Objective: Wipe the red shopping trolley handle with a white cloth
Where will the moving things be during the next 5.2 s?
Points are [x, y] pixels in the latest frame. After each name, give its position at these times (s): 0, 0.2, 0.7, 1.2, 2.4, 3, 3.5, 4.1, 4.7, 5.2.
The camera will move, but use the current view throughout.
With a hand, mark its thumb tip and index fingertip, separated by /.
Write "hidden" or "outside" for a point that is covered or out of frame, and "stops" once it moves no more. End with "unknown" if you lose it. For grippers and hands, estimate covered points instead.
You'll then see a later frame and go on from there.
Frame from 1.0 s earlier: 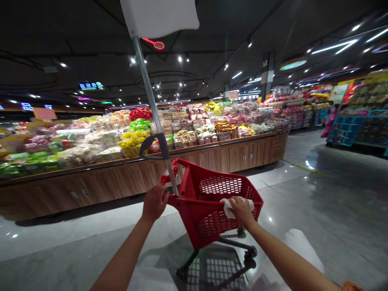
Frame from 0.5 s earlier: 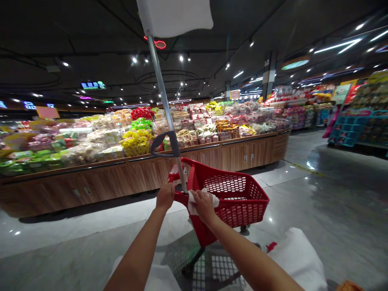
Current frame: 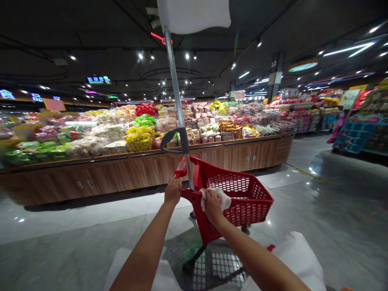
small red shopping trolley with flag: [226, 198] [226, 198] [226, 196] [227, 196] [200, 185] [196, 189] [192, 189] [190, 190] stops
white cloth: [217, 199] [208, 195] [209, 199] [201, 197] [208, 197] [205, 192] [213, 189] [213, 187] [210, 189] [198, 190]
left hand: [179, 181]/[183, 182] [180, 181]/[184, 181] [186, 184]/[189, 183] [187, 181]/[190, 182] [183, 176]/[183, 169] [185, 184]/[186, 179] [178, 179]/[178, 184] [180, 186]/[179, 191] [182, 187]/[181, 193] [185, 188]/[183, 193]
right hand: [207, 197]/[202, 189] [197, 195]/[194, 186] [206, 197]/[204, 186] [203, 197]/[200, 186] [207, 184]/[206, 186] [201, 186]/[198, 180] [204, 184]/[203, 180] [208, 180]/[205, 176] [204, 180]/[201, 178] [187, 184]/[184, 179]

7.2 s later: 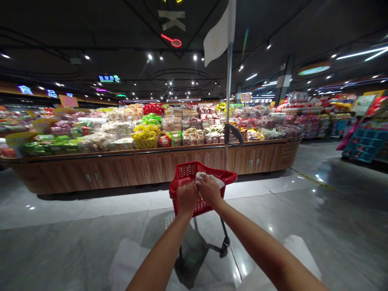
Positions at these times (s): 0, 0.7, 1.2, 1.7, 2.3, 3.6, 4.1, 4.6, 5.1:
small red shopping trolley with flag: [197, 189] [200, 190] [200, 189] [196, 192] [194, 193] [216, 196] [215, 199] stops
white cloth: [208, 180] [220, 177] [217, 182] [224, 184] [227, 191] [240, 196] [243, 195] [208, 208] [248, 195]
left hand: [194, 184]/[194, 187] [186, 181]/[192, 180] [204, 185]/[202, 177] [208, 190]/[204, 179] [206, 195]/[205, 188] [205, 225]/[204, 203] [199, 228]/[201, 204] stops
right hand: [200, 183]/[196, 179] [210, 180]/[207, 176] [215, 178]/[210, 177] [225, 187]/[220, 187] [209, 192]/[209, 192] [232, 196]/[230, 191] [240, 198]/[236, 189] [205, 210]/[202, 203] [246, 195]/[240, 187]

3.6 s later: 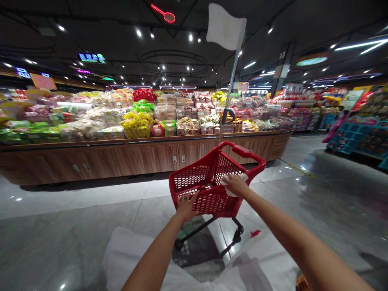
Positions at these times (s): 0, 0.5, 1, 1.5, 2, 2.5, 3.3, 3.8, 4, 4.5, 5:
white cloth: [232, 185] [235, 184] [201, 197] [240, 184] [203, 195] [226, 186] [237, 185] [240, 182] [241, 180] [241, 179] [245, 179]
left hand: [198, 212]/[197, 192] [191, 215]/[194, 193] [191, 216]/[191, 193] [189, 215]/[191, 193] [185, 215]/[187, 194] [188, 212]/[189, 191] stops
right hand: [224, 185]/[222, 180] [231, 187]/[228, 179] [198, 199]/[195, 192] [238, 184]/[233, 176] [202, 195]/[199, 190] [224, 186]/[222, 181] [233, 181]/[229, 178] [234, 179]/[236, 171] [234, 181]/[233, 179] [234, 187]/[234, 180] [240, 179]/[239, 170]

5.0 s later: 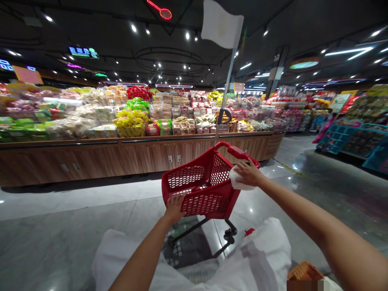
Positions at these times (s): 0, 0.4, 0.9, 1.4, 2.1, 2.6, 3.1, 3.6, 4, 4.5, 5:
small red shopping trolley with flag: [202, 187] [203, 186] [202, 185] [202, 186] [203, 186] [206, 185] [207, 178] [204, 180] [196, 181] [192, 182] [187, 181]
white cloth: [239, 179] [240, 178] [203, 192] [220, 188] [227, 185] [195, 202] [213, 195] [212, 206] [202, 209] [202, 208] [199, 205]
left hand: [184, 212]/[185, 194] [185, 212]/[186, 193] [184, 213]/[184, 194] [184, 214]/[184, 194] [171, 208]/[172, 195] [178, 209]/[176, 201] [205, 212]/[201, 199] [188, 205]/[188, 201] [182, 210]/[181, 205] [182, 211]/[183, 200] [185, 218]/[183, 200]
right hand: [235, 179]/[234, 170] [239, 180]/[236, 171] [200, 193]/[199, 191] [219, 188]/[219, 185] [227, 188]/[224, 181] [189, 205]/[187, 200] [210, 201]/[205, 195] [207, 210]/[206, 206] [192, 209]/[190, 208] [203, 212]/[203, 202] [195, 210]/[194, 201]

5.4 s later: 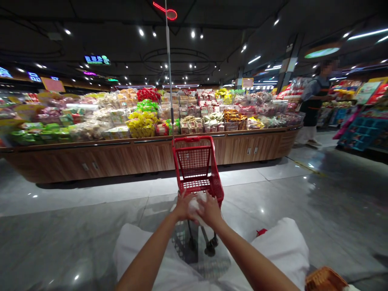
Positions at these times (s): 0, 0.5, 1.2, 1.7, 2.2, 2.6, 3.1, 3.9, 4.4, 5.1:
small red shopping trolley with flag: [198, 179] [196, 177] [197, 178] [197, 177] [197, 177] [196, 177] [196, 177] [197, 178] [198, 180] [208, 182]
white cloth: [197, 207] [208, 205] [197, 210] [206, 207] [209, 204] [206, 206] [210, 206] [200, 208] [185, 204] [195, 198]
left hand: [196, 222]/[196, 196] [210, 209]/[202, 192] [192, 209]/[196, 201] [207, 213]/[208, 192] [208, 213]/[203, 193] [206, 208]/[201, 192] [213, 208]/[212, 194] [207, 205]/[210, 199] [183, 204]/[190, 204] [196, 200]/[201, 200]
right hand: [197, 211]/[197, 199] [212, 177]/[214, 181] [216, 199]/[212, 197] [217, 204]/[212, 198] [216, 193]/[213, 195] [207, 196]/[208, 201] [216, 194]/[211, 192] [214, 202]/[209, 198] [220, 198]/[216, 199] [216, 214]/[211, 214]

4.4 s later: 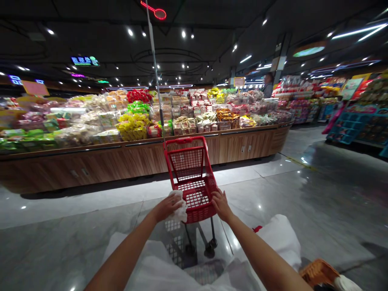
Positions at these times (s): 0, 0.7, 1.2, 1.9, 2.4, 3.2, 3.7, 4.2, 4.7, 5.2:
small red shopping trolley with flag: [191, 181] [201, 183] [205, 181] [198, 181] [192, 184] [183, 189] stops
white cloth: [178, 207] [188, 200] [202, 195] [205, 194] [172, 186] [169, 196] [155, 192] [192, 197] [164, 193] [170, 194]
left hand: [176, 208]/[184, 207] [189, 202]/[194, 202] [206, 195]/[210, 192] [219, 199]/[217, 190] [182, 188]/[183, 184] [184, 195]/[184, 190] [170, 190]/[169, 186] [203, 195]/[202, 191] [178, 192]/[175, 188] [178, 191]/[182, 189]
right hand: [213, 199]/[209, 200] [210, 215]/[204, 216] [216, 204]/[213, 203] [227, 198]/[226, 199] [224, 196]/[223, 197] [207, 195]/[205, 195] [210, 192]/[209, 193] stops

